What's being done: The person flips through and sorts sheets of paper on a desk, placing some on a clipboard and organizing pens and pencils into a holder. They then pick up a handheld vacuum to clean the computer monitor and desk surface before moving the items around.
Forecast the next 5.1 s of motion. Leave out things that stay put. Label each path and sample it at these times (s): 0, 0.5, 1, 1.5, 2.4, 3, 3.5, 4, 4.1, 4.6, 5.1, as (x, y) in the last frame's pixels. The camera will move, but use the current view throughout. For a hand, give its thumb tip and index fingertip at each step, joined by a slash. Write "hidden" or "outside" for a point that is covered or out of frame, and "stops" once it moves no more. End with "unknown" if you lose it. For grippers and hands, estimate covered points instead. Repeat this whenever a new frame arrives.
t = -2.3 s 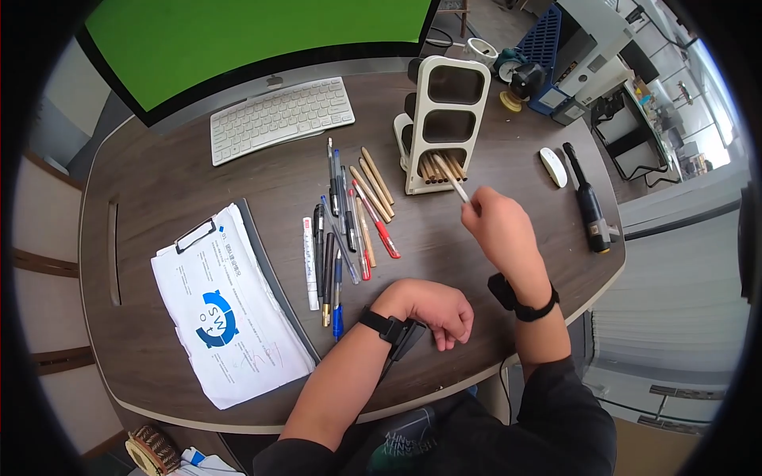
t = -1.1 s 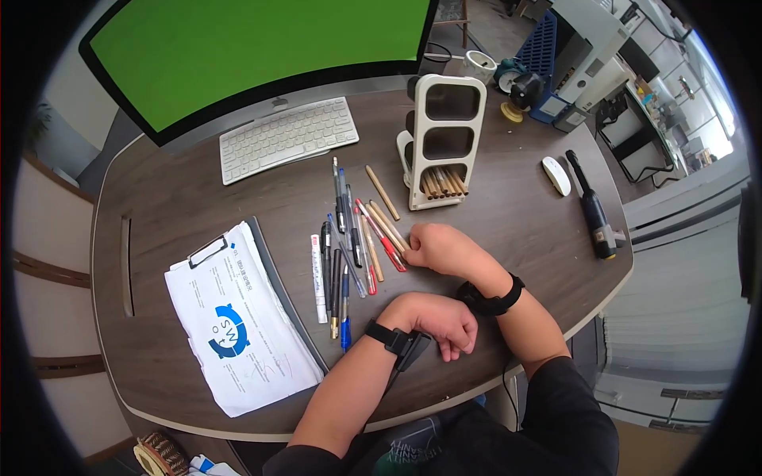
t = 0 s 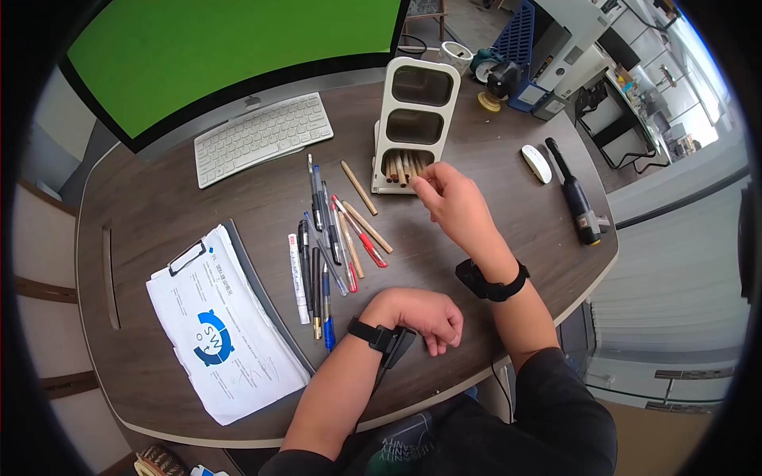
tan wooden pen: (360, 188) (358, 186) (437, 186) hidden hidden hidden hidden hidden hidden hidden hidden
tan wooden pen: (368, 227) (368, 227) (368, 227) (368, 227) (422, 163) hidden hidden hidden hidden hidden hidden
red gel pen with red grip: (360, 231) (360, 231) (360, 231) (360, 231) (360, 231) (360, 231) (360, 231) (360, 231) (360, 231) (352, 221) (374, 220)
right hand: (417, 182)/(428, 192) (373, 213)/(391, 209) (452, 214)/(464, 217) (388, 240)/(399, 230) (439, 152)/(447, 162) (446, 157)/(440, 145) (443, 186)/(446, 182) (436, 190)/(437, 174) (442, 187)/(444, 173) (369, 258)/(360, 239) (383, 274)/(376, 261)

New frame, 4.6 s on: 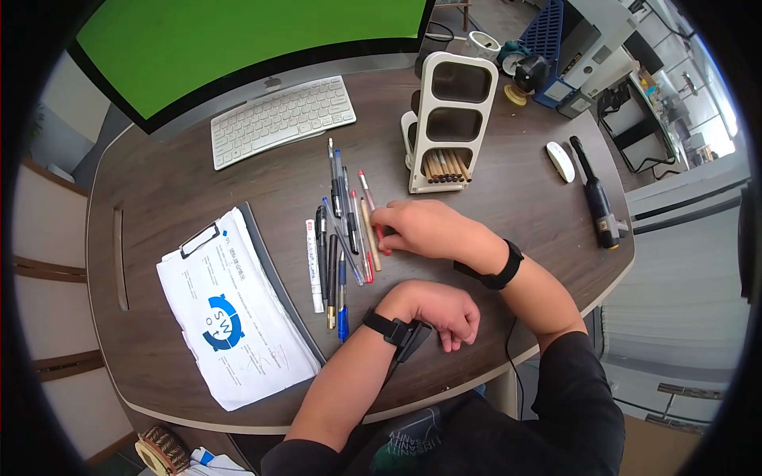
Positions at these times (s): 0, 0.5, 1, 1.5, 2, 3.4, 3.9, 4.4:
tan wooden pen: (370, 234) (378, 231) (482, 175) hidden hidden hidden hidden hidden
red gel pen with red grip: (373, 209) (395, 209) (401, 216) (401, 216) (436, 169) (434, 138) stops
clear pen with red cap: (362, 239) (362, 239) (362, 239) (362, 239) (362, 239) (358, 227) (468, 152) (444, 138)
right hand: (388, 248)/(380, 228) (402, 265)/(395, 252) (496, 194)/(500, 188) (432, 238)/(441, 226) (475, 214)/(485, 207) (386, 264)/(384, 252) (486, 177)/(475, 167) (444, 140)/(452, 119)

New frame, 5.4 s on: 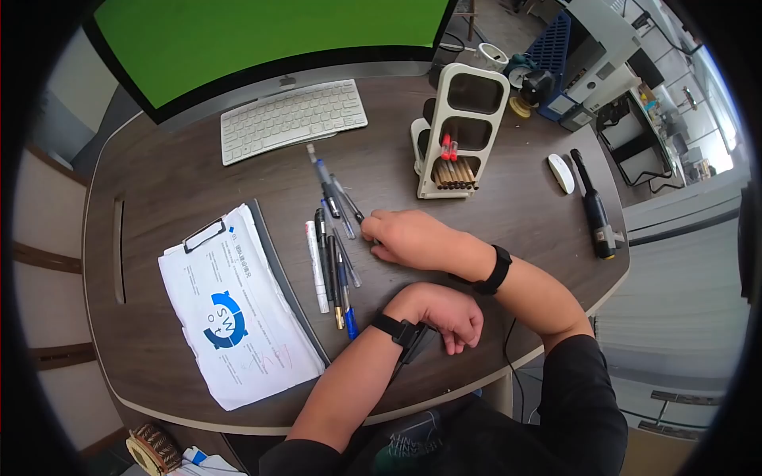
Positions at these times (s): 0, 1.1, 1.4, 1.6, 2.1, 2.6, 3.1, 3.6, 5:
clear gel pen with black grip: (354, 209) (457, 147) (464, 151) (469, 154) (469, 154) (469, 154) hidden hidden hidden
clear pen with blue tip: (342, 244) (342, 244) (342, 244) (342, 244) (343, 236) (496, 156) (470, 149) hidden hidden
translucent blue gel pen: (337, 200) (337, 200) (337, 200) (337, 200) (337, 200) (337, 200) (337, 200) (337, 200) (461, 153)
right hand: (376, 249)/(375, 234) (449, 168)/(451, 150) (452, 169)/(460, 145) (442, 202)/(450, 177) (374, 280)/(364, 264) (524, 203)/(528, 186) (473, 170)/(485, 147) (473, 184)/(486, 167) (471, 176)/(476, 172)

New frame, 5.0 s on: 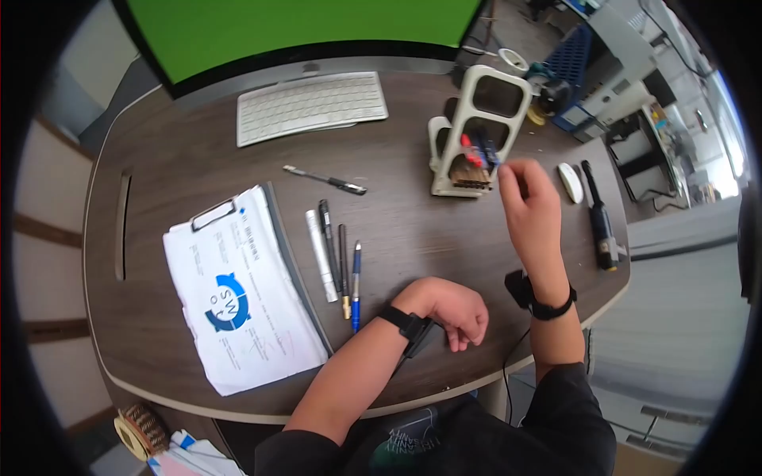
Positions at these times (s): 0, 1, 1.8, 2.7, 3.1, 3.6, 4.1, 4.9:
blue and silver ballpoint pen: (356, 286) (499, 165) (521, 164) (497, 153) stops
clear gel pen with black cap: (325, 180) (325, 180) (325, 180) (325, 180) (325, 180) (325, 180) (325, 180) (410, 153)
black capped pen: (330, 244) (330, 244) (330, 244) (321, 246) (335, 254) (384, 202) (394, 231) (340, 255)
black pen with gold tip: (344, 271) (344, 271) (344, 271) (344, 271) (337, 273) (374, 287) stops
right hand: (491, 176)/(495, 172) (528, 206)/(531, 198) (537, 187)/(543, 184) (345, 228)/(327, 219) (360, 217)/(356, 217) (439, 218)/(438, 208) (439, 232)/(438, 217) (449, 201)/(454, 189)

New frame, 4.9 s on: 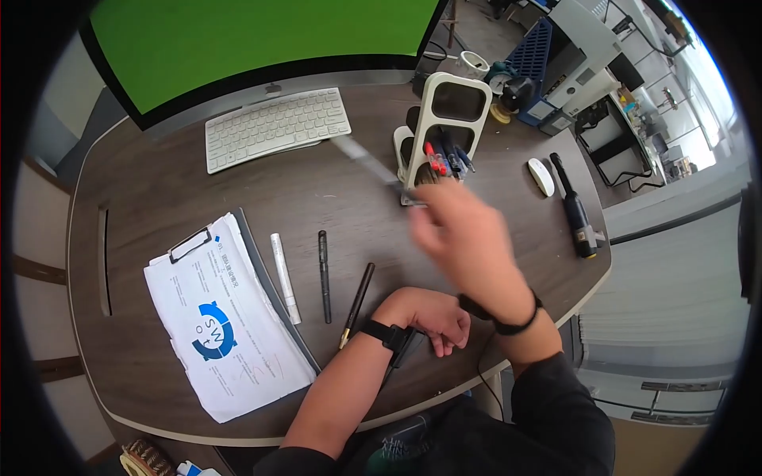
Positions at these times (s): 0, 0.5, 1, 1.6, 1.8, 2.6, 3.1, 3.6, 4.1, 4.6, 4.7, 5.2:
clear gel pen with black cap: (375, 168) (455, 152) hidden hidden hidden hidden hidden hidden hidden hidden hidden hidden
black capped pen: (325, 276) (325, 276) (325, 276) (325, 276) (325, 276) (312, 275) (510, 139) (451, 111) (451, 118) (452, 124) stops
black pen with gold tip: (357, 305) (357, 305) (353, 303) (501, 125) (464, 116) hidden hidden hidden hidden hidden hidden hidden
white marker: (286, 278) (286, 278) (286, 278) (286, 278) (286, 278) (286, 278) (286, 278) (286, 278) (293, 275) (494, 121) (499, 126) (470, 124)
right hand: (416, 213)/(420, 200) (474, 154)/(483, 139) (376, 269)/(367, 263) (519, 145)/(527, 135) (475, 132)/(479, 117) (328, 248)/(318, 245) (523, 170)/(528, 163) (476, 127)/(474, 118) (301, 266)/(294, 265) (502, 156)/(510, 146) (507, 146)/(515, 136) (491, 144)/(495, 124)

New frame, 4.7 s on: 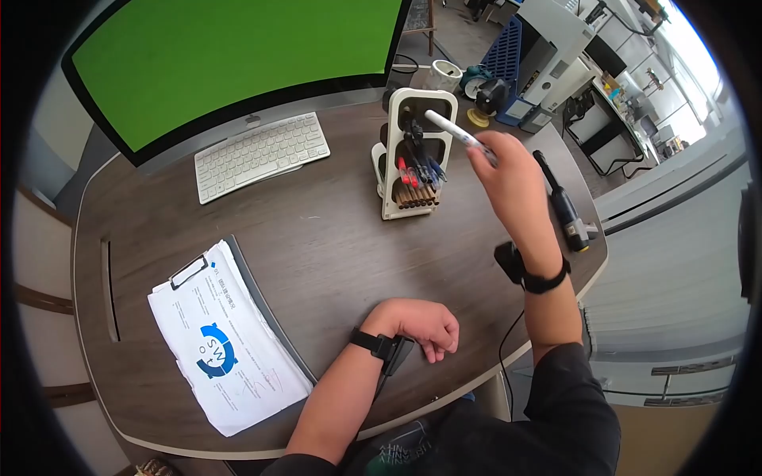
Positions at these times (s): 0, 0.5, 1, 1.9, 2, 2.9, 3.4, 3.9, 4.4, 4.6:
cream three-tier pen holder: (416, 154) (416, 154) (416, 154) (416, 154) (416, 154) (395, 176) stops
white marker: (460, 134) (430, 137) stops
clipboard with printed sheets: (227, 337) (227, 337) (227, 337) (317, 324) (318, 325) (316, 327) (316, 328) (316, 329) (305, 328) (305, 327)
left hand: (454, 347)/(451, 352) (453, 349)/(450, 353) (437, 351)/(434, 349) (274, 346)/(249, 341) (275, 347)/(249, 343) (272, 347)/(248, 341) (272, 347)/(245, 338) (273, 350)/(243, 340) (262, 346)/(240, 337) (260, 351)/(241, 340)
right hand: (472, 152)/(481, 141) (458, 152)/(460, 131) (447, 269)/(440, 267) (462, 227)/(461, 215) (466, 190)/(470, 171) (427, 194)/(418, 175) (498, 194)/(500, 179) (595, 245)/(590, 235) (565, 247)/(573, 238) (562, 267)/(577, 254)

